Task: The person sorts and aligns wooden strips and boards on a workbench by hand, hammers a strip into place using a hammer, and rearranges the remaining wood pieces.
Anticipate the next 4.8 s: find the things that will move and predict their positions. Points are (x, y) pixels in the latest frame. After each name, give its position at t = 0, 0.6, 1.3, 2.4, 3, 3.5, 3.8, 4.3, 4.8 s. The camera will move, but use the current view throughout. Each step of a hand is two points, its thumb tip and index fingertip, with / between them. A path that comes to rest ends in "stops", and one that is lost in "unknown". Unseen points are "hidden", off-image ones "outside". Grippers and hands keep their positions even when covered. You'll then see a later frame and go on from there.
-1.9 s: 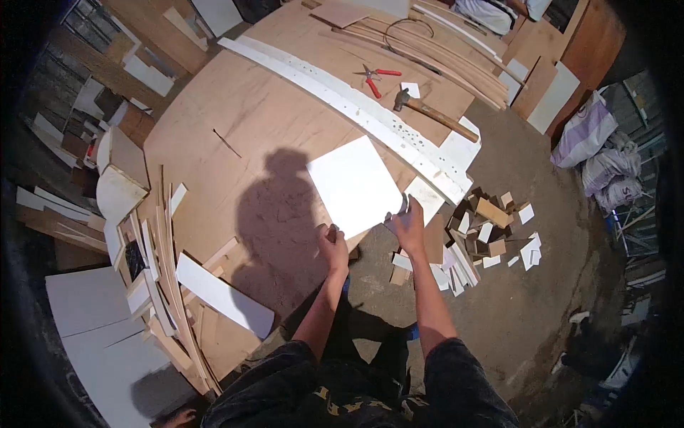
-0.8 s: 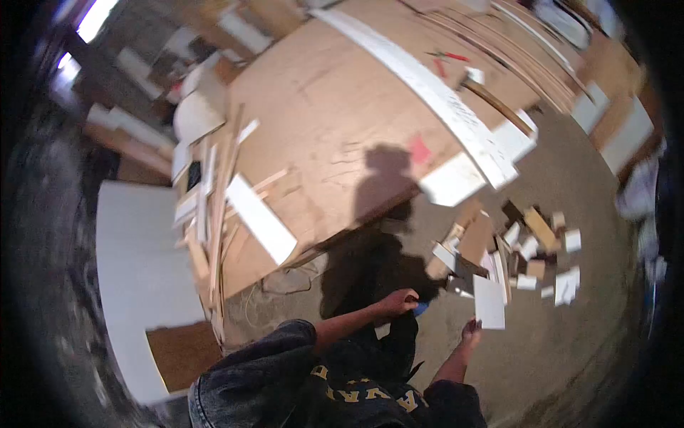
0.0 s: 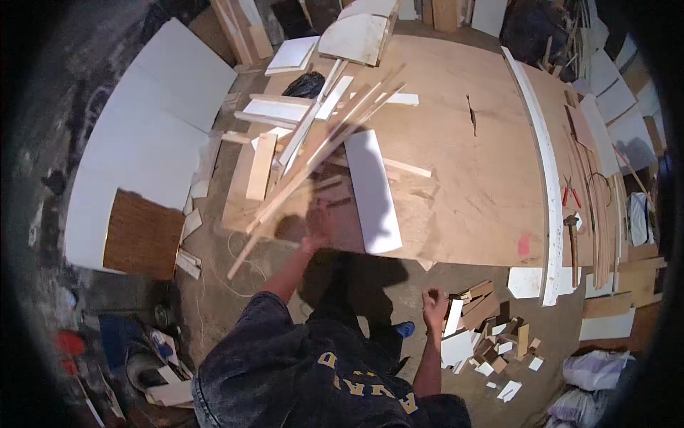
long wide white board: (373, 193) (373, 170) (388, 196) stops
bundle of long wooden strips: (318, 160) (334, 146) (346, 157) (338, 145) (360, 143) (365, 222) (370, 226) (355, 207) (340, 183)
few thin wooden sticks: hidden hidden hidden hidden hidden (336, 149) (337, 149) (305, 138) (239, 102)
left hand: (332, 212)/(329, 202) (294, 183)/(296, 177) (305, 191)/(304, 184) (298, 199)/(293, 184) (296, 204)/(294, 189) (298, 236)/(298, 221) (306, 210)/(303, 194) (284, 186)/(290, 182) (228, 127)/(233, 121)
right hand: (423, 293)/(428, 290) (362, 218)/(380, 192) (331, 203)/(343, 193) (302, 166)/(305, 164) (323, 146)/(324, 149) (352, 211)/(359, 213) (353, 212)/(365, 218) (341, 193)/(352, 194) (330, 172)/(339, 171)

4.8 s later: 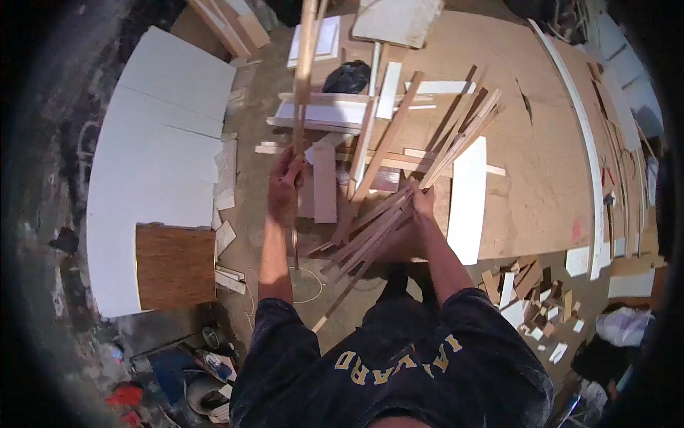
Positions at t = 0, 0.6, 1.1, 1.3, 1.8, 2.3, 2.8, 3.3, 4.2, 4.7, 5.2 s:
bundle of long wooden strips: (419, 190) (408, 211) stops
few thin wooden sticks: (300, 118) (361, 188) (275, 314) (256, 340) (271, 281) (265, 216) hidden hidden hidden hidden hidden
white panel with wooden frame: (321, 113) (321, 113) (321, 113) (321, 113) (321, 113) (321, 113) (321, 113) (325, 127) (369, 270) (508, 327) (524, 337)
left hand: (297, 156)/(300, 145) (333, 225)/(332, 206) (298, 361)/(294, 352) (289, 372)/(284, 366) (289, 348)/(292, 345) (274, 274)/(264, 265) (299, 281)/(293, 272) (325, 236)/(321, 226) (359, 305)/(364, 284) (501, 350)/(498, 332) (509, 360)/(511, 351)
right hand: (409, 181)/(417, 178) (421, 132)/(414, 127) (261, 308)/(260, 295) (267, 356)/(265, 347) (276, 290)/(278, 285) (270, 243)/(274, 234) (343, 165)/(367, 158) (372, 167)/(374, 168) (431, 340)/(450, 316) (503, 371)/(488, 368) (512, 349)/(506, 347)

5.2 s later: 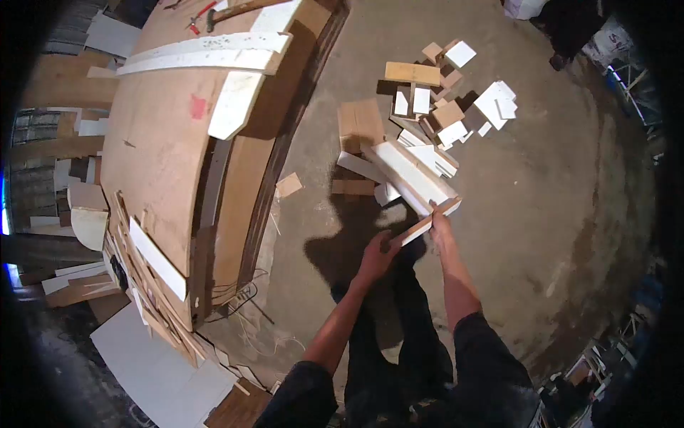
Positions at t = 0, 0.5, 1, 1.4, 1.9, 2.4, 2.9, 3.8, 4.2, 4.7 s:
white panel with wooden frame: (411, 180) (399, 138) (387, 134) stops
long narrow white strip: (124, 270) (124, 270) (124, 270) (124, 270) (124, 270) (124, 270) (123, 274) (141, 330) (128, 330) (106, 284)
left hand: (400, 246)/(392, 232) (372, 261)/(367, 255) (325, 273)/(315, 260) (197, 319)/(193, 315) (179, 305)/(164, 303) (148, 298)/(144, 299) (146, 303)/(145, 303) (185, 385)/(180, 384) (194, 406)/(189, 405) (141, 354)/(137, 353)
right hand: (431, 201)/(428, 205) (427, 164)/(435, 171) (411, 223)/(410, 222) (234, 256)/(237, 255) (177, 268)/(168, 249) (163, 278)/(155, 267) (163, 267)/(157, 255) (141, 318)/(145, 314) (128, 324)/(131, 323) (83, 270)/(83, 258)

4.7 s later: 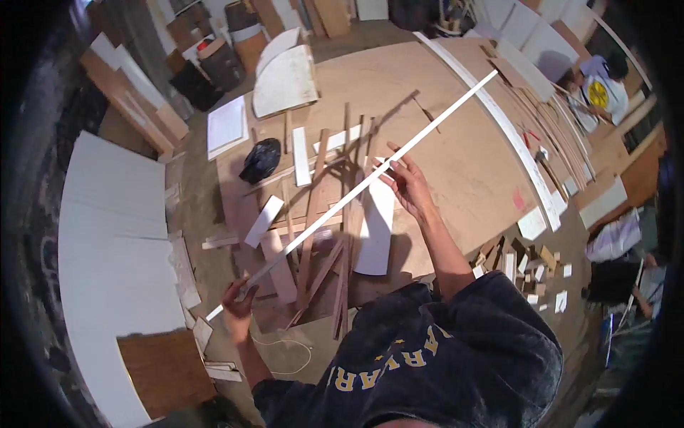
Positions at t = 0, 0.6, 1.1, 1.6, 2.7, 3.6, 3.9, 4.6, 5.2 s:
long wide white board: (376, 218) (376, 218) (368, 198) (319, 180) (329, 188) (323, 193) stops
bundle of long wooden strips: (348, 230) (348, 230) (348, 230) (348, 230) (348, 230) (348, 230) (348, 230) (300, 202) (282, 208)
long narrow white strip: (353, 194) (437, 195) (450, 198) (447, 209) (467, 192) (425, 239) (404, 247) (370, 256) (329, 248)
left hand: (253, 290)/(244, 282) (338, 245)/(321, 234) (377, 238)/(368, 219) (336, 218)/(328, 199) (366, 232)/(356, 216) (381, 262)/(375, 261) (372, 267)/(367, 265) (311, 261)/(293, 253) (285, 249)/(283, 248)
right hand: (393, 162)/(388, 147) (487, 184)/(490, 177) (507, 201)/(511, 198) (501, 202)/(503, 199) (493, 179)/(491, 174) (457, 210)/(457, 214) (444, 218)/(443, 223) (412, 216)/(414, 226) (332, 219)/(341, 217)

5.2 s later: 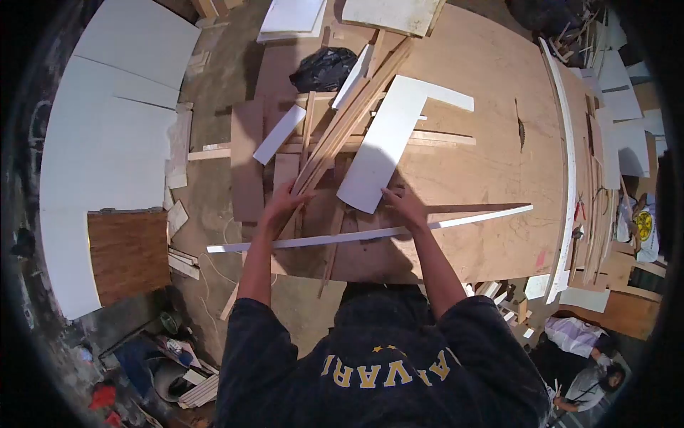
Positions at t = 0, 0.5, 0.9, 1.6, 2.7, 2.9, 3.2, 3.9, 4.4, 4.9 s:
long wide white board: (383, 144) (387, 147) (388, 153) (396, 178) (409, 195) stops
bundle of long wooden strips: (331, 144) (339, 133) (370, 178) (385, 197) (385, 223) stops
pair of white-faced wooden battens: (342, 144) (342, 144) (342, 144) (342, 144) (326, 148) (329, 151) (342, 134) (439, 159) (507, 189) (460, 103)
short white-edged wooden strip: (307, 139) (307, 139) (307, 139) (307, 139) (307, 139) (307, 139) (307, 139) (349, 141) (353, 158) (367, 168)
left hand: (314, 196)/(310, 190) (299, 208)/(291, 185) (337, 217)/(335, 191) (338, 224)/(348, 203) (349, 242)/(348, 203) (352, 228)/(342, 196) (333, 211)/(324, 188) (331, 204)/(332, 185) (347, 196)/(342, 179) (505, 95)/(497, 75)
right hand: (385, 188)/(393, 187) (379, 193)/(385, 185) (369, 201)/(373, 195) (398, 148)/(417, 118) (375, 155)/(370, 137) (380, 157)/(375, 138) (402, 149)/(389, 125) (519, 184)/(516, 167) (577, 270)/(580, 245) (487, 228)/(478, 219)

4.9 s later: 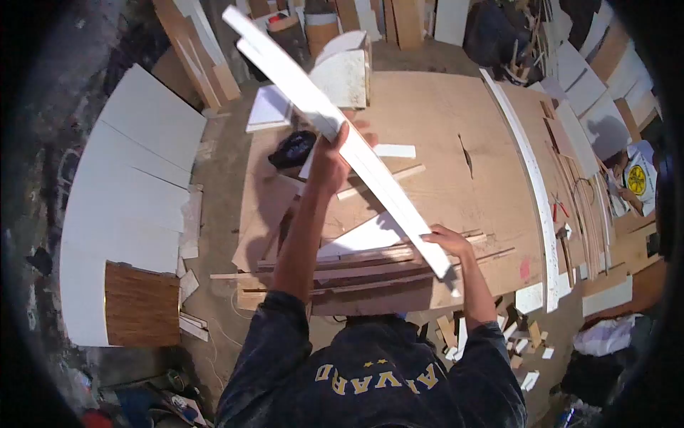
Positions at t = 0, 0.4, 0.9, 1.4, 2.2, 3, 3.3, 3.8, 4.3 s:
pair of white-faced wooden battens: (351, 144) (304, 62) (314, 56) (343, 78) (328, 214) (342, 252) (345, 252) (339, 233) (353, 233)
left hand: (345, 125)/(351, 116) (310, 36)/(319, 27) (315, 38)/(334, 34) (336, 41)/(360, 46) (240, 196)/(256, 189) (272, 247)/(284, 242) (276, 253)/(287, 246) (272, 237)/(280, 233) (303, 242)/(285, 236)
right hand: (419, 237)/(417, 236) (346, 184)/(343, 181) (340, 158)/(340, 148) (349, 157)/(347, 148) (371, 234)/(369, 208) (378, 255)/(373, 238) (378, 258)/(371, 241) (371, 234)/(362, 218) (394, 244)/(399, 224)

